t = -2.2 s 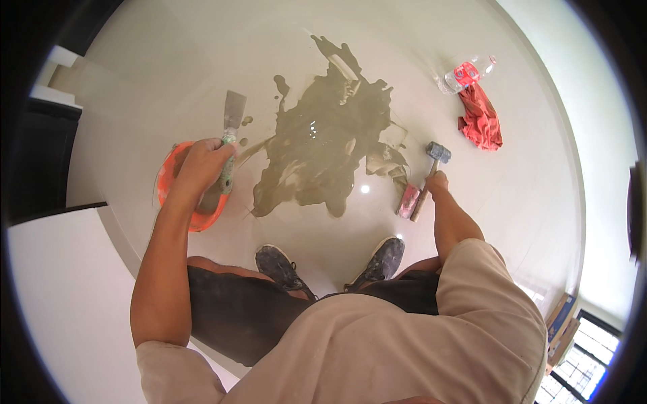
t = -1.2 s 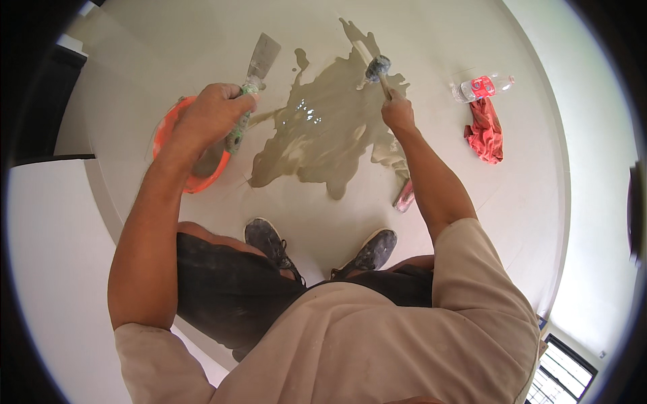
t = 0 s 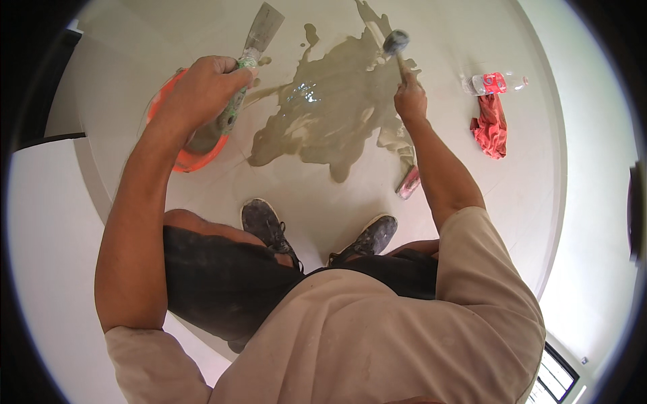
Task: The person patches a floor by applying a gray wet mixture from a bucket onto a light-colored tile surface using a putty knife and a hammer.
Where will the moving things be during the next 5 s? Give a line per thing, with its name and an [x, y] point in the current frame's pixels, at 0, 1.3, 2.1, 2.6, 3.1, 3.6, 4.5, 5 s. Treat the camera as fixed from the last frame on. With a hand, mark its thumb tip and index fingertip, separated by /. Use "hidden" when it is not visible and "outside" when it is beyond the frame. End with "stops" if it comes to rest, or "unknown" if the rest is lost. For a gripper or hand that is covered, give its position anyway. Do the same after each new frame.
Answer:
rubber mallet with wooden handle: [403, 69] [399, 70] [401, 67] [395, 75] [396, 70] [291, 113] [306, 126] [326, 120]
right hand: [403, 81]/[407, 67] [398, 88]/[400, 74] [402, 86]/[402, 71] [399, 85]/[401, 73] [396, 86]/[399, 74] [301, 130]/[304, 117] [320, 144]/[323, 132] [337, 138]/[341, 128]

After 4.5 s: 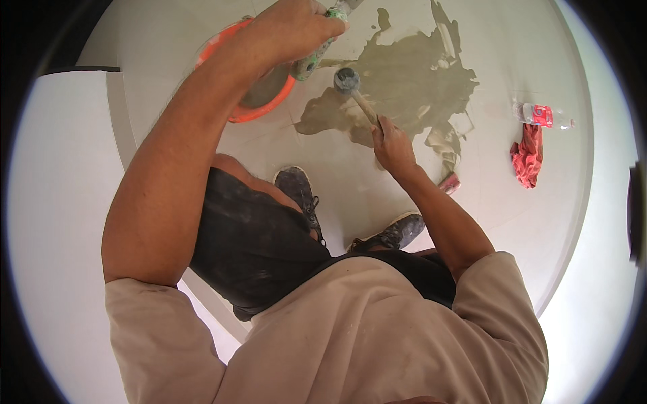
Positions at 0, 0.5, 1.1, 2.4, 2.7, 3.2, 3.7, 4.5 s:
putty knife with green handle: [336, 16] [341, 19] [343, 24] [344, 32] [344, 34] [337, 41] [348, 35] [343, 26]
rubber mallet with wooden handle: [365, 105] [385, 105] [385, 108] [388, 109] [393, 105] [391, 104] [390, 104] [444, 85]
left hand: [339, 26]/[316, 41] [346, 27]/[324, 42] [349, 35]/[325, 47] [352, 35]/[331, 45] [352, 37]/[329, 46] [352, 34]/[331, 44] [356, 36]/[332, 45] [348, 36]/[327, 50]
right hand: [374, 127]/[378, 116] [391, 126]/[396, 117] [393, 125]/[398, 116] [393, 124]/[400, 115] [394, 125]/[401, 116] [396, 126]/[401, 116] [394, 126]/[400, 118] [437, 92]/[444, 84]

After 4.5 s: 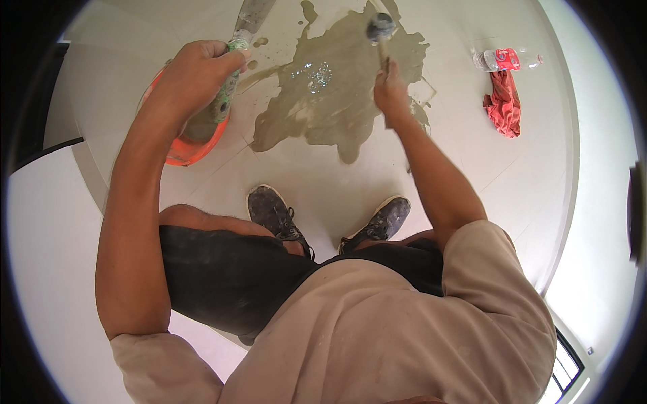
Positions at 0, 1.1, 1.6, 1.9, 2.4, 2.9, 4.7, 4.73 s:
putty knife with green handle: [239, 46] [231, 52] [240, 62] [240, 63] [242, 64] [242, 63] [241, 72] [244, 70]
rubber mallet with wooden handle: [385, 59] [400, 46] [406, 47] [402, 44] [397, 53] [406, 43] [397, 44] [403, 44]
left hand: [245, 55]/[234, 75] [236, 61]/[225, 82] [240, 72]/[228, 92] [239, 77]/[226, 94] [242, 77]/[229, 92] [240, 76]/[227, 91] [239, 86]/[229, 100] [241, 85]/[232, 98]
right hand: [379, 68]/[386, 58] [399, 55]/[404, 43] [403, 58]/[407, 49] [402, 52]/[405, 43] [396, 62]/[401, 53] [401, 55]/[410, 45] [394, 57]/[400, 49] [395, 60]/[401, 52]

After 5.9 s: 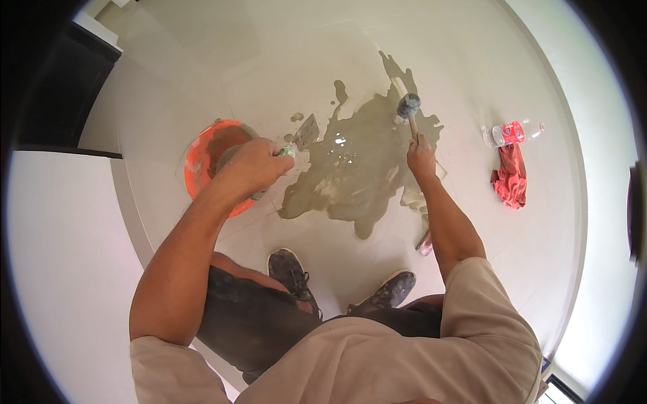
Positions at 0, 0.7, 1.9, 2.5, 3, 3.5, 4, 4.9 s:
putty knife with green handle: [287, 153] [285, 154] [291, 150] [293, 148] [284, 153] [291, 150] [299, 146] [294, 150]
rubber mallet with wooden handle: [413, 127] [407, 134] [418, 134] [429, 131] [424, 117] [423, 132] [441, 134] [421, 141]
right hand: [412, 142]/[418, 136] [410, 141]/[416, 136] [417, 140]/[425, 131] [421, 141]/[431, 134] [414, 136]/[423, 130] [420, 142]/[429, 142] stops

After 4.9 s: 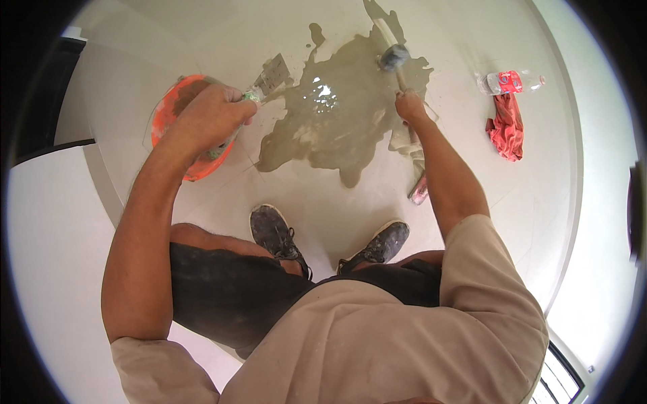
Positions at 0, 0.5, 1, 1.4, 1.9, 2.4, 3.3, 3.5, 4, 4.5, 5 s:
putty knife with green handle: [252, 96] [239, 103] [241, 100] [237, 87] [277, 84] [352, 98] [446, 77] [436, 77] [418, 77] [397, 90] [366, 99]
rubber mallet with wooden handle: [401, 81] [407, 65] [410, 70] [459, 153] stops
left hand: [249, 112]/[237, 127] [243, 113]/[232, 130] [242, 112]/[232, 127] [236, 97]/[228, 114] [278, 87]/[274, 104] [288, 107]/[271, 116] [226, 120]/[217, 126] [225, 122]/[217, 128] [228, 122]/[220, 129] [231, 123]/[221, 130] [234, 124]/[226, 128]
right hand: [402, 81]/[411, 84] [400, 73]/[411, 76] [405, 79]/[411, 86] [456, 153]/[459, 157] [332, 96]/[327, 86] [348, 103]/[355, 91] [446, 78]/[453, 77] [437, 77]/[442, 75] [419, 78]/[425, 74] [405, 89]/[411, 85] [373, 98]/[379, 92]

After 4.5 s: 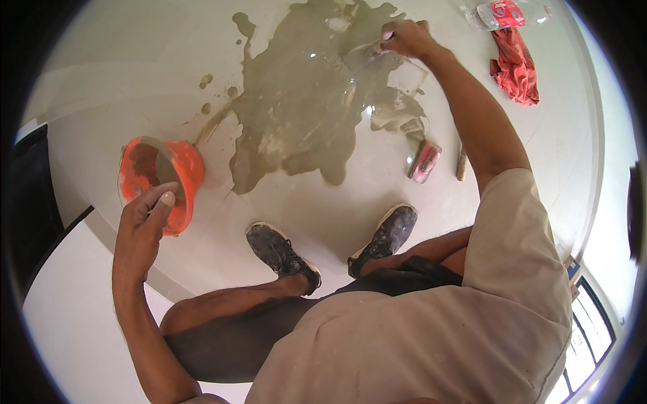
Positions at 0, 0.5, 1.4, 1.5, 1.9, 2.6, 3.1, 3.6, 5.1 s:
putty knife with green handle: [378, 48] [342, 70] [319, 105] [288, 155] [250, 205] [300, 142] [331, 122] [323, 162] [283, 165]
left hand: [171, 194]/[173, 191] [172, 195]/[176, 188] [155, 207]/[161, 194] [153, 205]/[158, 189] [171, 192]/[173, 181] [170, 187]/[175, 176] [169, 186]/[175, 169] [176, 183]/[178, 170] [177, 180]/[180, 170]
right hand: [387, 45]/[395, 38] [350, 67]/[357, 57] [326, 120]/[327, 108] [296, 165]/[298, 153] [245, 211]/[250, 206] [286, 153]/[289, 148] [314, 130]/[315, 128] [314, 170]/[315, 168] [268, 162]/[270, 165]

